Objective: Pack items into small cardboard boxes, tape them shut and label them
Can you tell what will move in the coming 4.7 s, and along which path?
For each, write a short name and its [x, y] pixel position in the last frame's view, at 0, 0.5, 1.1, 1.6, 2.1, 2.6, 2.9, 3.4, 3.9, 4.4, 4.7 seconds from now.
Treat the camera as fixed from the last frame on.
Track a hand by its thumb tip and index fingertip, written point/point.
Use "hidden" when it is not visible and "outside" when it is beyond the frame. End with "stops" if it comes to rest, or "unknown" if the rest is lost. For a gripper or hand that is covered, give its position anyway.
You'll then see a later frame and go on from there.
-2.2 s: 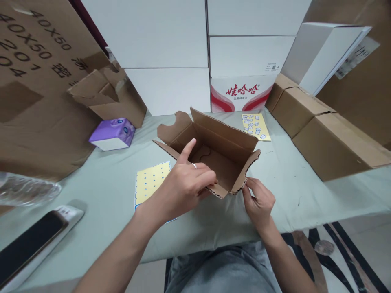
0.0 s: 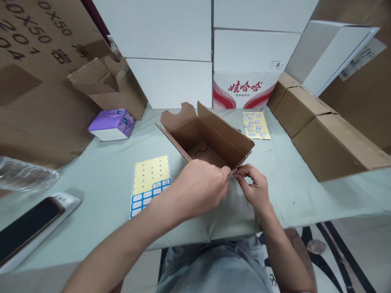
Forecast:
small cardboard box with patterned sticker: [208, 146] [206, 149] [208, 149] [208, 149] [208, 149] [235, 161] [227, 168] [225, 162] [223, 166] [229, 172] [227, 171]
purple tissue pack: [112, 125] [112, 125] [112, 125] [105, 119] [89, 89] [224, 145] [208, 155] [208, 155] [208, 155] hidden hidden
small used label: [235, 173] [271, 151] [262, 124] hidden hidden hidden hidden hidden hidden hidden hidden
left hand: [223, 179]/[217, 183] [219, 182]/[215, 190] [136, 144]/[143, 139] [124, 125]/[100, 117] [75, 108]/[52, 77] [209, 171]/[212, 124] [175, 162]/[168, 123] [188, 186]/[189, 165] [189, 161]/[187, 142] [174, 143]/[181, 131] [186, 141]/[191, 140]
right hand: [237, 173]/[236, 177] [268, 150]/[271, 157] [263, 119]/[266, 118] unknown

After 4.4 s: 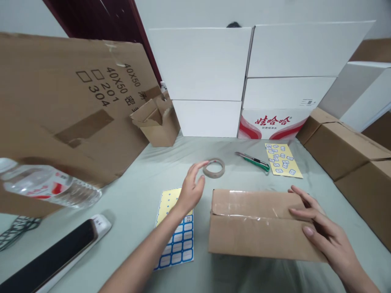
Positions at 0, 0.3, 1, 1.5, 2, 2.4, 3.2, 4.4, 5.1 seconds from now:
roll of clear tape: [214, 168] [216, 165] [247, 181] [282, 208] [290, 202] [280, 210] [282, 215] [283, 212] [287, 215]
left hand: [205, 179]/[212, 166] [213, 173]/[217, 172] [254, 211]/[257, 203] [277, 246]/[282, 247] [252, 219]/[258, 222] [247, 206]/[247, 222] [251, 216]/[248, 229] [250, 212]/[247, 234] [252, 219]/[245, 238]
right hand: [301, 225]/[290, 215] [300, 222]/[289, 213] [298, 221]/[287, 210] [310, 209]/[304, 178] [322, 208]/[307, 193] [306, 219]/[289, 200] [304, 227]/[285, 203] [306, 224]/[285, 199] [307, 227]/[291, 201]

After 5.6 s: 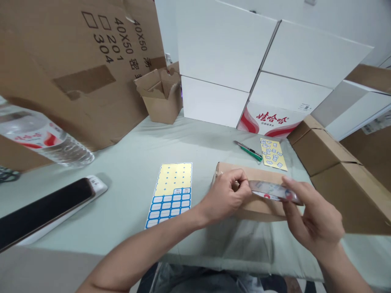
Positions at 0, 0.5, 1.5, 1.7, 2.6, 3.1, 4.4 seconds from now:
roll of clear tape: [274, 192] [272, 191] [296, 191] [296, 188] [286, 190] [296, 183] [314, 187]
left hand: [250, 185]/[243, 193] [243, 187]/[236, 191] [235, 176]/[234, 182] [233, 175]/[233, 182] [229, 170]/[226, 174] [249, 208]/[255, 185] [283, 200]/[278, 176]
right hand: [287, 195]/[284, 176] [290, 196]/[269, 178] [317, 200]/[307, 187] [318, 197]/[296, 185] [287, 194]/[270, 195] [298, 187]/[283, 173] [321, 184]/[300, 172]

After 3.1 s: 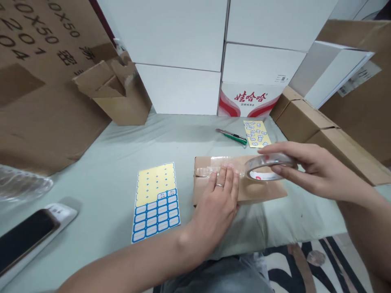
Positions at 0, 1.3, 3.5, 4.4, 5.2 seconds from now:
roll of clear tape: [270, 167] [281, 169] [269, 160] [199, 147] [195, 148]
green utility knife: [232, 137] [232, 137] [283, 163] [234, 149] [234, 149]
sheet of blue-bordered labels: [156, 201] [156, 201] [156, 201] [156, 201] [153, 210]
left hand: [235, 198]/[237, 173] [263, 185]/[256, 160] [258, 144]/[260, 144] [195, 140]/[191, 136] [162, 182]/[158, 182]
right hand: [274, 169]/[259, 157] [297, 161]/[275, 153] [271, 142]/[269, 142] [266, 158]/[253, 150] [203, 237]/[193, 235]

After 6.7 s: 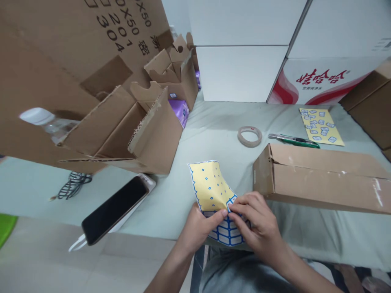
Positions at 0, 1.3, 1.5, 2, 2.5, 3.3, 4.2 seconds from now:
small cardboard box with patterned sticker: [321, 177] [321, 177] [321, 177] [321, 178] [304, 178] [355, 196] [371, 214]
sheet of blue-bordered labels: [217, 203] [226, 209] [215, 197] [221, 191] stops
blue-bordered label with handwriting: [230, 205] [239, 215] [265, 228] [353, 244] [379, 228] outside [371, 202]
left hand: [229, 209]/[229, 201] [234, 218]/[231, 210] [219, 200]/[216, 194] [257, 169]/[264, 144] [320, 243]/[323, 199] [369, 136]/[339, 136] [368, 160]/[346, 147]
right hand: [234, 212]/[228, 210] [252, 219]/[252, 230] [278, 230]/[270, 234] [368, 252]/[365, 217] outside/[362, 213] outside outside

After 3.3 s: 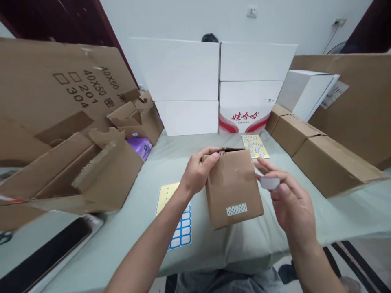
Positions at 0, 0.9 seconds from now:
blue-bordered label with handwriting: [269, 182] [228, 187]
left hand: [220, 152]/[224, 153] [220, 164]/[222, 159]
right hand: [279, 184]/[267, 179] [230, 203]/[228, 194]

